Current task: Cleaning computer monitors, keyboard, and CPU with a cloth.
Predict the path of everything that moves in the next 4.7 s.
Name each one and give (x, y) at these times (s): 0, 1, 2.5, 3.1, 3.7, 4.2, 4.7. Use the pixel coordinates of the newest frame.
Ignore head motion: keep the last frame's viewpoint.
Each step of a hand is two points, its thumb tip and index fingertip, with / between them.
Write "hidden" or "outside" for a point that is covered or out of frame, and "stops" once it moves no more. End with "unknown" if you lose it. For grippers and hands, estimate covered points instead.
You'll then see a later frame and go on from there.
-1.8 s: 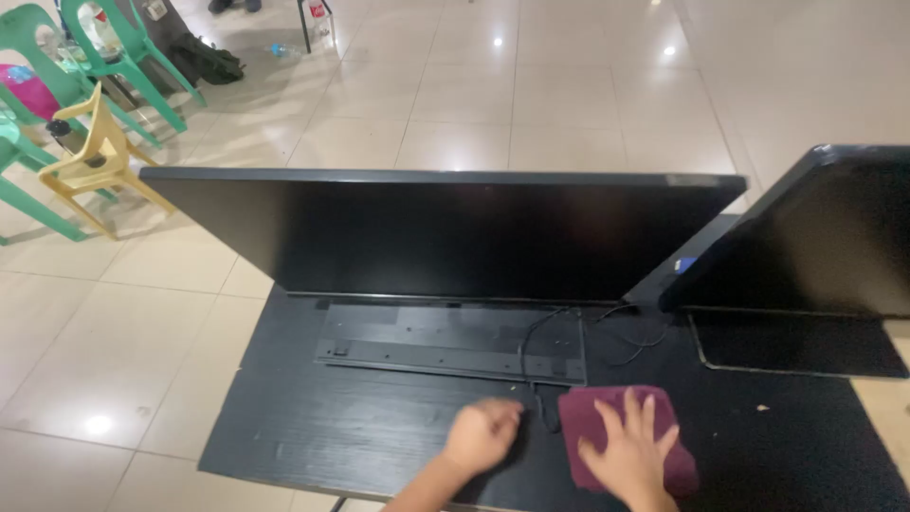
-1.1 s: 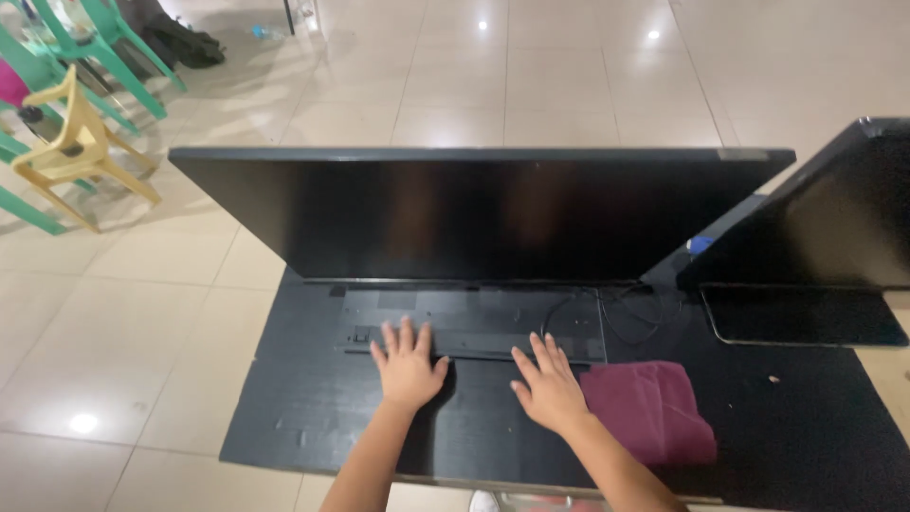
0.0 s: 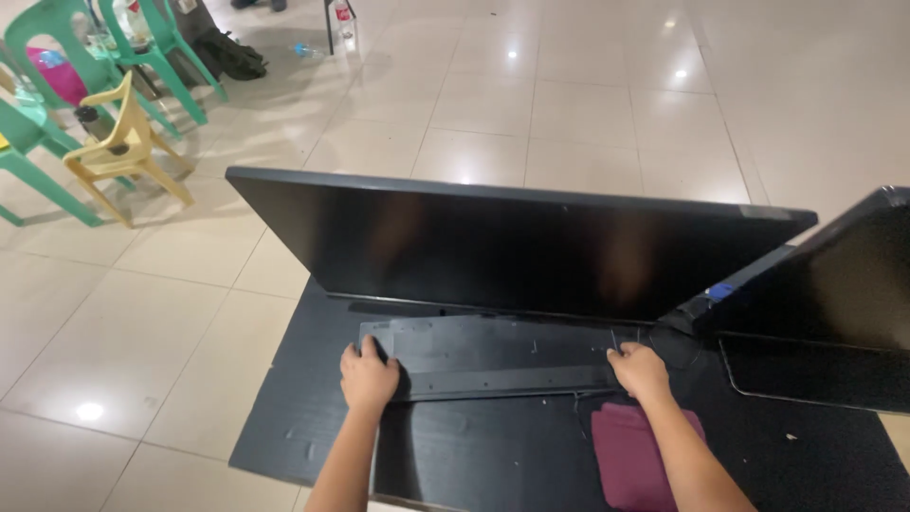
black keyboard: (491, 358) (474, 372) (466, 388) (459, 422) stops
maroon cloth: (643, 455) (643, 455) (631, 403) (340, 382) (506, 386) (336, 391) (518, 389)
left hand: (396, 358)/(373, 338) (338, 343)/(349, 318) (344, 374)/(336, 354) (348, 452)/(334, 377) (332, 442)/(318, 364) (344, 453)/(336, 378) (341, 456)/(328, 373)
right hand: (609, 350)/(617, 355) (630, 415)/(640, 390) (630, 415)/(662, 391) (341, 432)/(353, 394) (529, 430)/(539, 406) (345, 445)/(339, 407) (535, 433)/(545, 395)

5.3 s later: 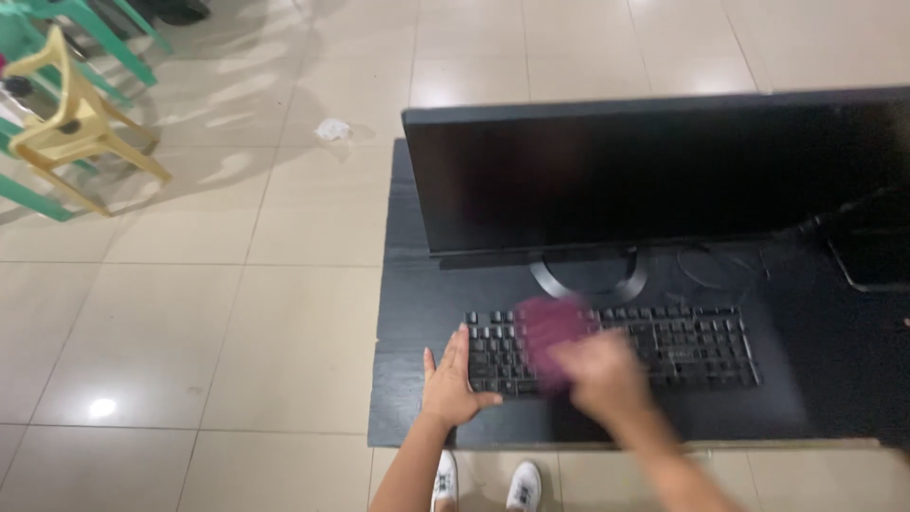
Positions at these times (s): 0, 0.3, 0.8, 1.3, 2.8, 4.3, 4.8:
maroon cloth: (555, 338) (726, 328) (569, 358) (734, 304) (496, 351) (457, 430) (518, 406)
left hand: (498, 404)/(459, 325) (494, 400)/(458, 323) (504, 394)/(464, 318) (513, 400)/(471, 320) (499, 398)/(466, 333) (461, 483)/(446, 430) (521, 387)/(544, 335)
right hand: (582, 368)/(558, 351) (711, 370)/(711, 334) (596, 392)/(577, 372) (700, 333)/(710, 299) (515, 395)/(490, 363) (456, 478)/(458, 445) (480, 432)/(513, 399)

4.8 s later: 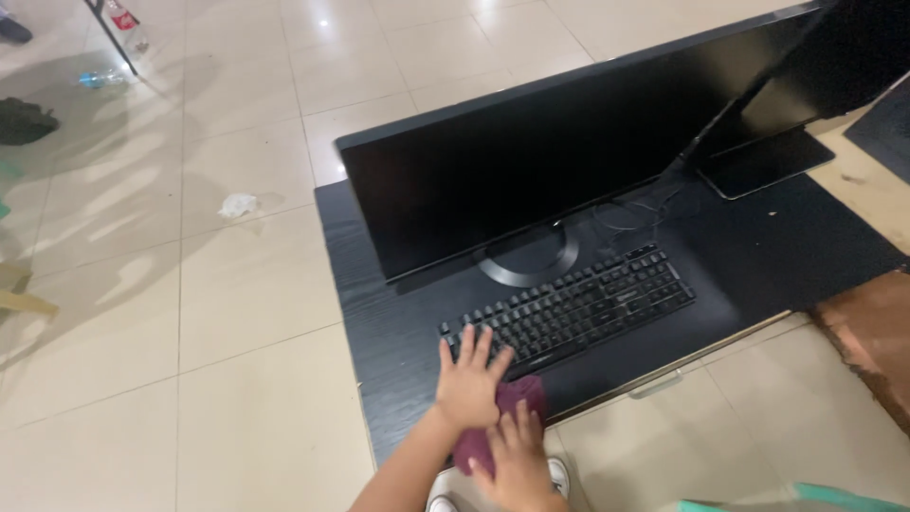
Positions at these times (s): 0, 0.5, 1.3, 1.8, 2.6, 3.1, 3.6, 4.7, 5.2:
black keyboard: (569, 313) (556, 323) (539, 318) (531, 249) (535, 239) stops
maroon cloth: (502, 422) (500, 422) (635, 274) (614, 221) (444, 374) (515, 317) (710, 234) (444, 403) (514, 362)
left hand: (498, 401)/(503, 342) (532, 387)/(508, 308) (442, 348)/(420, 345) (421, 279)/(404, 274) (445, 417)/(433, 388) (569, 378)/(515, 324) (765, 287)/(718, 230) (497, 449)/(422, 416) (586, 414)/(518, 367)
right hand: (474, 465)/(495, 417) (482, 464)/(471, 447) (653, 262)/(655, 263) (632, 201)/(626, 201) (449, 415)/(435, 380) (532, 359)/(514, 318) (705, 275)/(703, 235) (451, 456)/(426, 411) (538, 405)/(513, 363)

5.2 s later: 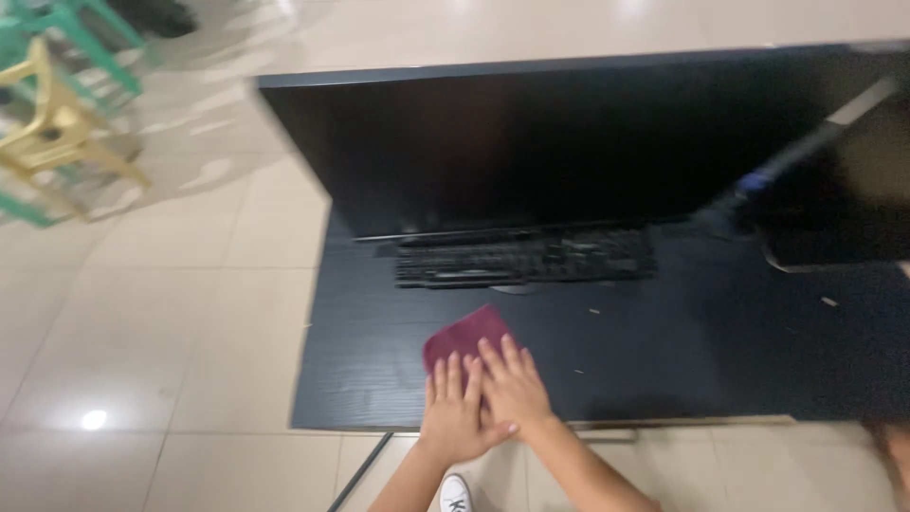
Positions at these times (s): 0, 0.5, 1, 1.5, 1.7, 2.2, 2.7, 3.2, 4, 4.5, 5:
maroon cloth: (469, 353) (715, 268) outside (798, 232) (747, 168) (745, 127) (829, 235) (891, 173) (863, 169) outside outside
left hand: (516, 428)/(470, 359) (772, 340)/(716, 273) outside (849, 284)/(793, 236) (824, 200)/(762, 168) (791, 163)/(720, 145) outside/(852, 243) outside/(908, 166) (900, 191)/(847, 160) outside outside
right hand: (478, 402)/(469, 354) (710, 313)/(710, 269) outside (796, 276)/(792, 239) (747, 214)/(743, 184) (742, 175)/(722, 148) (845, 271)/(822, 261) (894, 205)/(885, 171) (861, 190)/(851, 157) outside outside

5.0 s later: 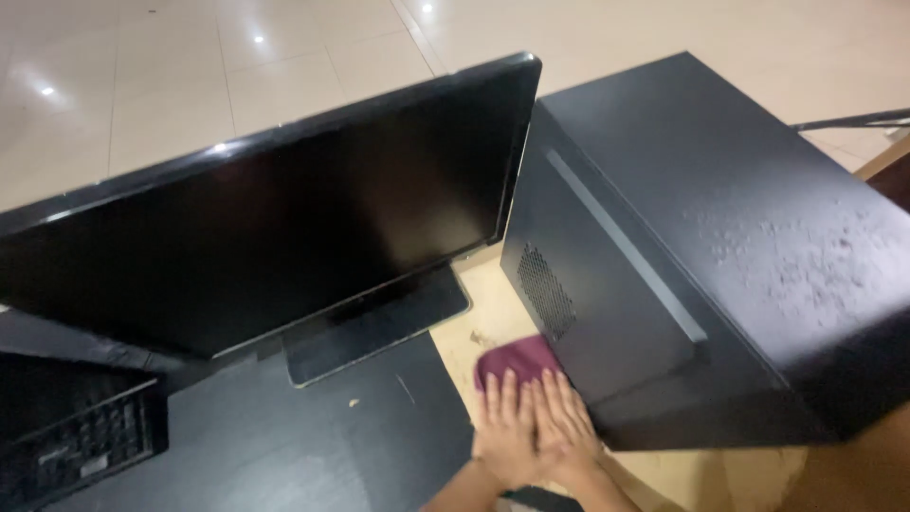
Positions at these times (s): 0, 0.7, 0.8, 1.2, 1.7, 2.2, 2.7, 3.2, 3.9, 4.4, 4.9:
maroon cloth: (519, 370) (441, 462) (389, 483) outside outside outside outside outside outside outside outside
left hand: (566, 445)/(524, 377) outside/(431, 465) outside/(379, 488) outside outside outside outside outside outside outside outside
right hand: (538, 416)/(539, 375) outside/(442, 452) outside/(393, 473) outside outside outside outside outside outside unknown

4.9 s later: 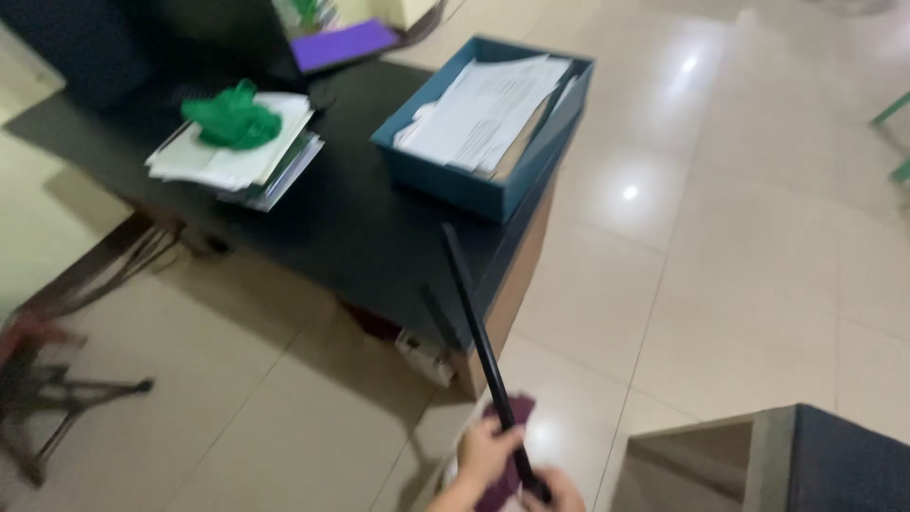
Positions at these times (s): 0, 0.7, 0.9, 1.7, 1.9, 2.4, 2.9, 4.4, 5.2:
maroon cloth: (500, 448) (362, 373) (342, 350) (506, 461) outside outside outside hidden hidden
black rod: (491, 367) (300, 277) (281, 254) (337, 256) (337, 256) hidden hidden hidden hidden
left hand: (522, 441)/(515, 435) (362, 348)/(362, 338) (340, 327)/(344, 314) (490, 436)/(516, 411) outside outside outside unknown
right hand: (516, 489)/(523, 463) (389, 322)/(387, 302) (371, 301)/(369, 279) (517, 477)/(561, 468) outside outside outside unknown

